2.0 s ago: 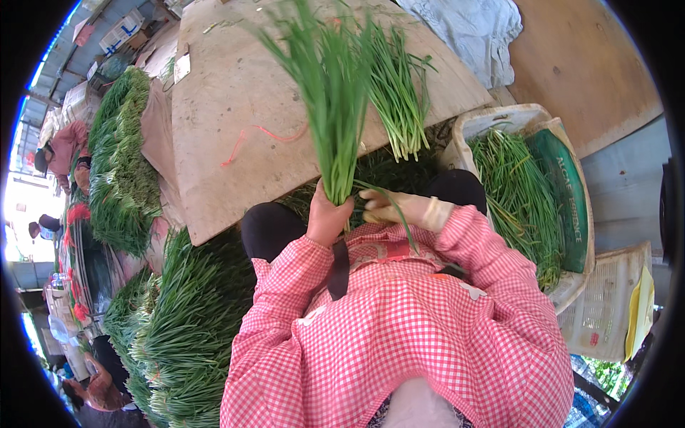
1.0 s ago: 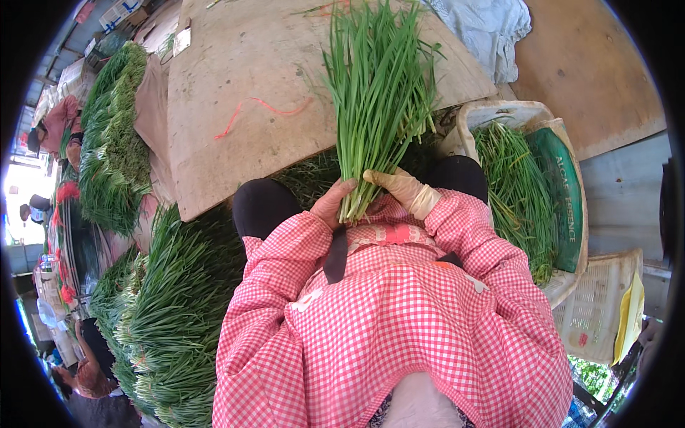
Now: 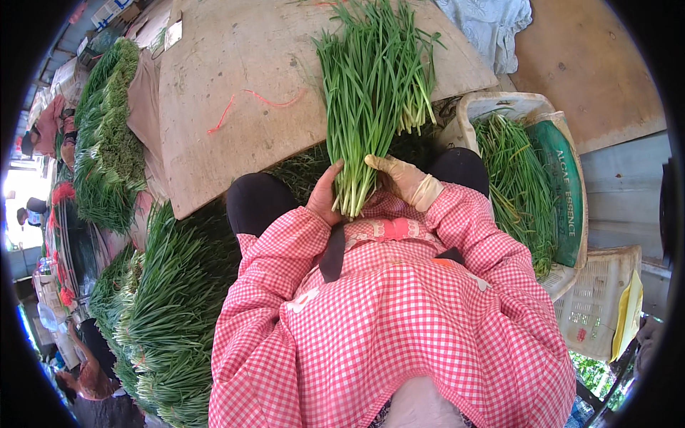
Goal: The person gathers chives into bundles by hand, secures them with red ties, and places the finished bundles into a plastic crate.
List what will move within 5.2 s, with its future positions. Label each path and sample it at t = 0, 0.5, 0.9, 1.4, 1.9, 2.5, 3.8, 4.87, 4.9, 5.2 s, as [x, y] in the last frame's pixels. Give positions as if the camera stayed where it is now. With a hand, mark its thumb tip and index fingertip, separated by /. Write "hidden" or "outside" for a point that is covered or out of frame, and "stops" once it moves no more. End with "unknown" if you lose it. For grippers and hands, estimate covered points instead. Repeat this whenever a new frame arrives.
large bunch of green chives: [359, 120] [346, 121] [341, 117] [340, 118] [340, 118] [343, 116] [341, 116] [337, 114] stops
left hand: [340, 160]/[365, 163] [354, 172]/[363, 167] [359, 169]/[362, 162] [349, 162]/[362, 162] [322, 149]/[362, 153] [330, 151]/[364, 155] [327, 147]/[368, 147] [360, 168]/[366, 165] stops
right hand: [371, 156]/[356, 158] [379, 161]/[373, 164] [365, 184]/[370, 191] [546, 141]/[523, 157] [350, 189]/[356, 161] [415, 157]/[407, 160] [374, 178]/[366, 200] [495, 229]/[489, 212] [535, 218]/[537, 203] [423, 204]/[426, 183]

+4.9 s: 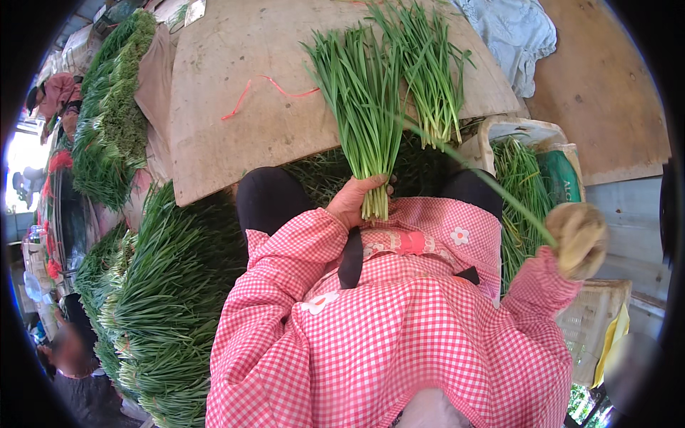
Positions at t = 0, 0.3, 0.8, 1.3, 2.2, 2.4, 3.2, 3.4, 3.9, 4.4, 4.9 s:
large bunch of green chives: [366, 118] [367, 114] [380, 127] [380, 129] [388, 132] [384, 128] [380, 131] [383, 132] [384, 130] [387, 129] [382, 109]
left hand: [383, 177]/[387, 173] [387, 175]/[387, 168] [370, 172]/[392, 177] [362, 161]/[389, 171] [368, 163]/[393, 174] [380, 176]/[394, 183] [372, 171]/[398, 173] [361, 154]/[399, 165] [358, 158]/[391, 170] [370, 161]/[392, 171] [384, 180]/[382, 176]
right hand: [556, 253]/[561, 240] [441, 222]/[445, 200] [400, 160]/[386, 163] [398, 188]/[413, 184] [422, 200]/[410, 194] [399, 160]/[392, 147] [475, 149]/[458, 156] [419, 197]/[420, 196] [373, 196]/[377, 185] [364, 241]/[369, 243] [402, 170]/[400, 161]

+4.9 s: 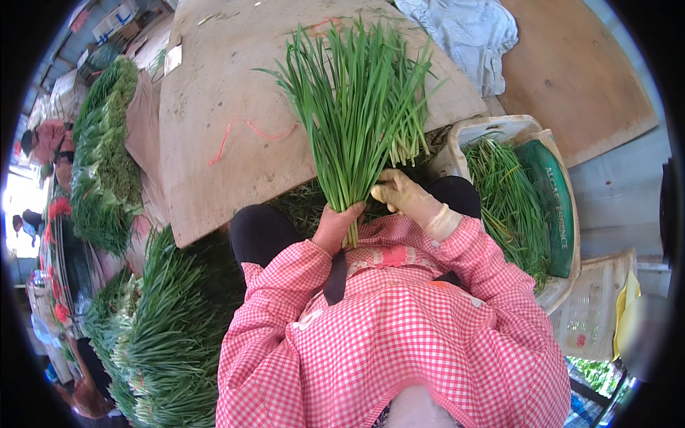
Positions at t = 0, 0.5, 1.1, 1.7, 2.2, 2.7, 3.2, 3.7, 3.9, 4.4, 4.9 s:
large bunch of green chives: [350, 137] [352, 137] [369, 129] [323, 134] [257, 150] [247, 170] [247, 179] [226, 146] [274, 81] [231, 105] [224, 141]
left hand: [361, 203]/[360, 199] [359, 208]/[357, 203] [367, 216]/[379, 211] [346, 172]/[351, 151] [300, 162]/[300, 152] [263, 165]/[259, 149] [250, 170]/[247, 157] [277, 156]/[262, 134] [326, 122]/[308, 97] [278, 110]/[273, 92] [239, 134]/[241, 126]
right hand: [374, 191]/[374, 183] [494, 107]/[484, 97] [379, 209]/[334, 194] [358, 196]/[362, 176] [341, 223]/[341, 186] [361, 208]/[372, 205] [352, 210]/[344, 212] [385, 191]/[377, 155] [332, 138]/[331, 93] [318, 124]/[316, 102] [359, 142]/[356, 139]

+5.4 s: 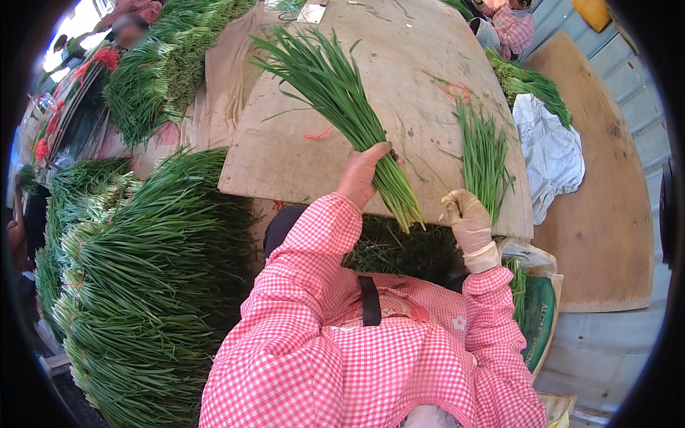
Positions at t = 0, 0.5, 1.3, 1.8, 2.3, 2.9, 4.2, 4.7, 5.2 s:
large bunch of green chives: [353, 116] [357, 131] [341, 133] [352, 134] [375, 128] [342, 109] [336, 123] stops
red plastic tie string: [324, 133] [324, 133] [324, 133] [324, 133] [324, 133] [324, 133] [366, 144] [367, 150] [381, 145]
left hand: [387, 144]/[384, 135] [383, 141]/[385, 144] [364, 132]/[363, 134] [375, 136]/[375, 132] [396, 149]/[394, 139] [355, 137]/[321, 101] [292, 140]/[289, 139] [283, 143]/[278, 144] [326, 133]/[332, 126]
right hand: [446, 203]/[446, 201] [415, 208]/[418, 199] [418, 280]/[420, 279] [467, 199]/[459, 175] [381, 222]/[393, 198] [331, 160]/[343, 158] [393, 172]/[396, 172] [401, 166]/[404, 167] [336, 170]/[335, 158]

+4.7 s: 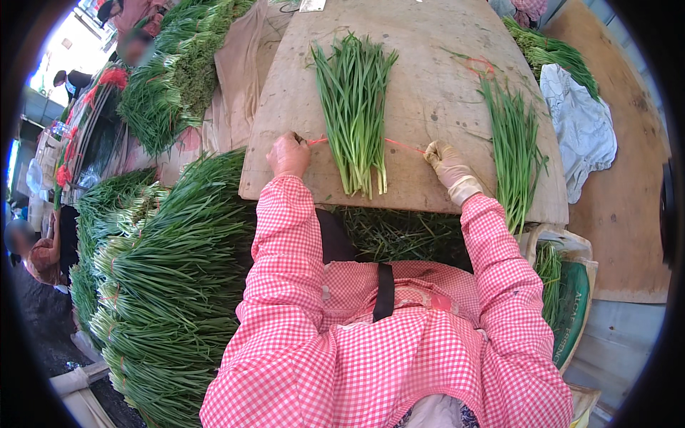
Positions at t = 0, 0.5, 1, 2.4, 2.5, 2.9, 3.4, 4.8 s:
smaller bunch of green chives: [515, 153] [515, 153] [515, 153] [467, 163] [469, 166] [476, 198] [481, 197] [483, 213]
red plastic tie string: [389, 141] [404, 134] stops
left hand: [302, 141]/[298, 142] [344, 126]/[350, 118] [361, 136]/[358, 122] [473, 231]/[475, 224] [473, 237]/[474, 231] [449, 272]/[454, 255] [435, 264]/[443, 239] [453, 262]/[454, 252]
right hand: [428, 154]/[431, 154] [358, 165]/[355, 152] [397, 263]/[402, 260] [476, 247]/[475, 250] [487, 228]/[491, 224] [528, 240]/[515, 242] [465, 233]/[464, 234] [455, 253]/[448, 238]

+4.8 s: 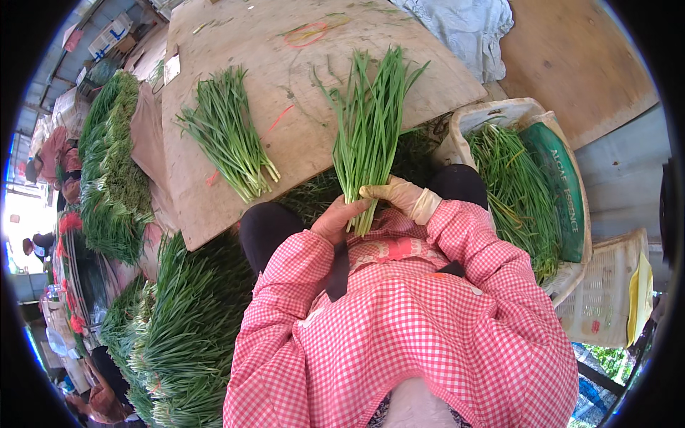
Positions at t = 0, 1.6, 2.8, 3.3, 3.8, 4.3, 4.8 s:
smaller bunch of green chives: [368, 141] [354, 132] [360, 130] [380, 134] [379, 140] [371, 137] [294, 125]
left hand: [366, 200]/[373, 191] [362, 190]/[364, 181] [363, 188]/[366, 184] [375, 201]/[374, 189] [377, 209]/[380, 202] [348, 187]/[376, 175] [311, 131]/[319, 111]
right hand: [364, 191]/[355, 182] [403, 175]/[405, 163] [406, 200]/[403, 191] [386, 154]/[374, 159] [372, 188]/[356, 190] [380, 198]/[361, 200] [368, 229]/[369, 238]

